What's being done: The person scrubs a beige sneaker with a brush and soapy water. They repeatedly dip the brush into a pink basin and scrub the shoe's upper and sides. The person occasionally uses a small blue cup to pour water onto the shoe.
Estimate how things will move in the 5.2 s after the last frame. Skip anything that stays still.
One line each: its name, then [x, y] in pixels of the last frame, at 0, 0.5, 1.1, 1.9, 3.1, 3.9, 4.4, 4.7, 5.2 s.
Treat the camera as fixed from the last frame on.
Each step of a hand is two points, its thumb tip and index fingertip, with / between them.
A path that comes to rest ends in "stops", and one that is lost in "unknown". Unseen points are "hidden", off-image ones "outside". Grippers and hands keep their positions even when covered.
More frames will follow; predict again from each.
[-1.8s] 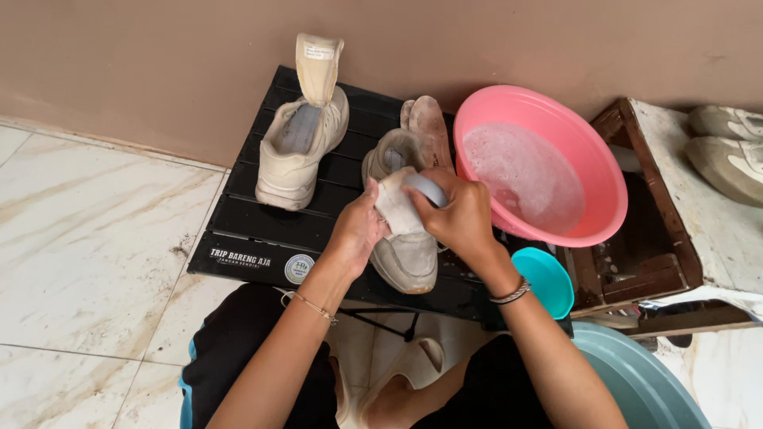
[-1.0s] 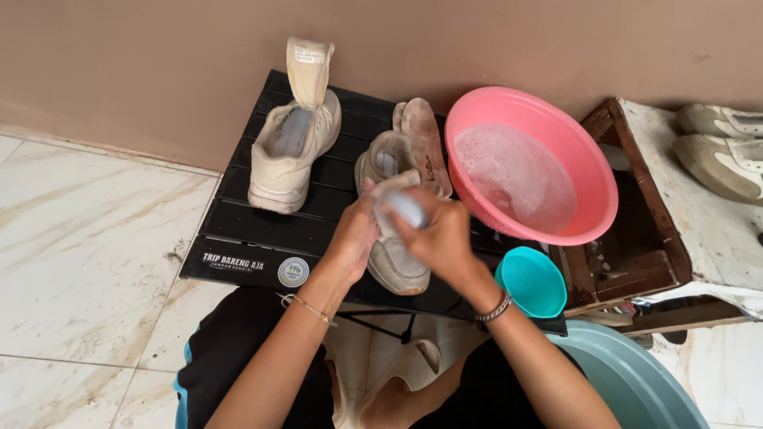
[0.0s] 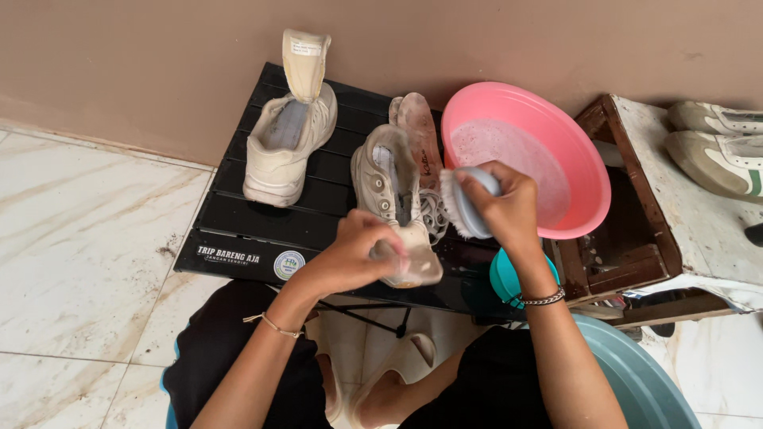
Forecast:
beige unlaced sneaker: [393, 205] [386, 197] [377, 186] stops
pale blue scrub brush: [467, 201] [424, 209] [423, 200] [434, 207] [459, 262] stops
small turquoise cup: [511, 278] [511, 278] [511, 278] [511, 278] [530, 276] [465, 226] [461, 207] [459, 202] [472, 210]
left hand: [398, 265]/[401, 254] [415, 237]/[393, 209] [409, 217]/[398, 222] [408, 214]/[413, 230] [411, 256]/[402, 234] [411, 241]/[403, 232] [410, 234]/[411, 237] [404, 224]/[408, 233] [413, 207]/[417, 227]
right hand: [461, 178]/[464, 180] [412, 188]/[421, 187] [418, 174]/[424, 181] [429, 187]/[436, 186] [543, 279]/[545, 262] [491, 214]/[485, 202] [493, 201]/[486, 182] [487, 198]/[482, 176] [502, 210]/[487, 197]

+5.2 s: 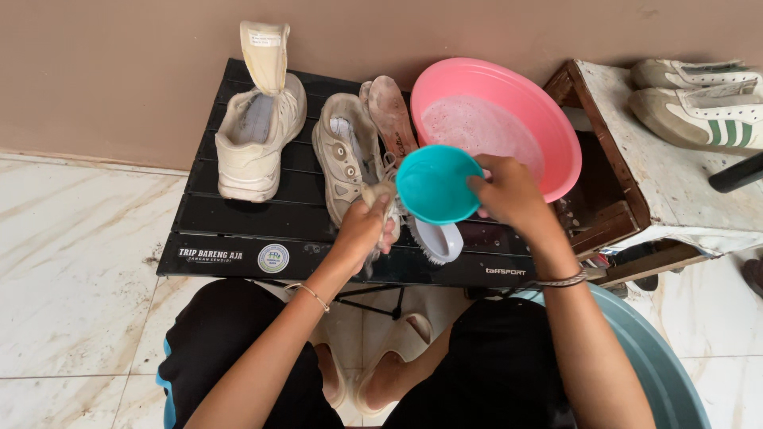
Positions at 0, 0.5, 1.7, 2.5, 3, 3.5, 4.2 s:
pale blue scrub brush: [436, 237] [436, 237] [485, 162] [389, 211] [395, 190] [400, 184] [381, 207]
small turquoise cup: [439, 184] [505, 245] [499, 225] stops
left hand: [388, 190]/[394, 209] [397, 221]/[390, 214] [379, 215]/[374, 219] [366, 193]/[367, 191] [361, 199]/[360, 200] stops
right hand: [473, 182]/[458, 172] [528, 245]/[517, 244] [477, 159]/[484, 154] [367, 216]/[400, 218] [379, 205]/[399, 200] [382, 192]/[411, 200] [364, 226]/[397, 229]

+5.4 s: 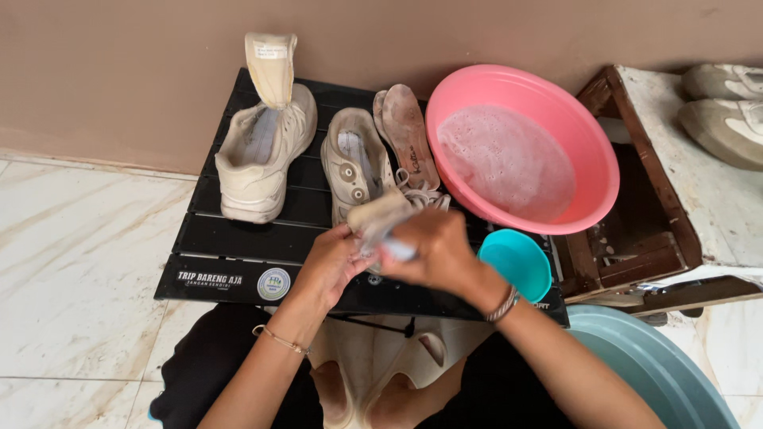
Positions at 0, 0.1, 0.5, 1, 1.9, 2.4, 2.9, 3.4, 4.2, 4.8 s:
pale blue scrub brush: [392, 242] [392, 250] [412, 221] [393, 253] [390, 248] [383, 241] [398, 205] [387, 214] [386, 247] [416, 211]
left hand: [365, 234]/[368, 224] [366, 237]/[368, 224] [367, 232]/[369, 222] [367, 240]/[371, 223] [373, 270]/[385, 238] [381, 274]/[387, 231] [387, 277]/[382, 225] [386, 275]/[384, 231] [374, 256]/[379, 223] [378, 247]/[369, 218]
right hand: [373, 257]/[401, 253] [373, 265]/[397, 262] [398, 217]/[426, 226] [373, 267]/[393, 264] [370, 254]/[401, 257] [357, 255]/[386, 248] [383, 204]/[411, 212] [370, 219]/[395, 222] [369, 247]/[400, 252] [398, 209]/[428, 220]

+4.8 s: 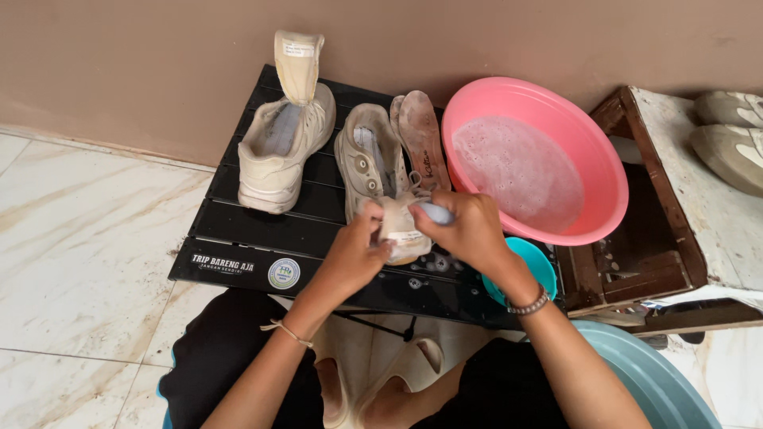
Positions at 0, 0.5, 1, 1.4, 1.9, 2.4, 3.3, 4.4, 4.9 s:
pale blue scrub brush: [432, 212] [416, 220] [405, 230] [419, 223] [416, 231] [440, 207] [402, 240] [412, 224] [423, 222]
left hand: [392, 246]/[384, 217] [409, 252]/[403, 207] [387, 245]/[392, 208] [389, 245]/[387, 207] [397, 226]/[403, 219] [394, 223]/[382, 213] [381, 219]/[374, 213] [383, 221]/[373, 213] [386, 224]/[377, 212]
right hand: [415, 209]/[443, 221] [400, 221]/[424, 228] [387, 233]/[410, 237] [402, 231]/[422, 229] [397, 230]/[421, 245] [425, 218]/[438, 233] [388, 267]/[411, 275] [401, 249]/[410, 250] [410, 240]/[431, 251]

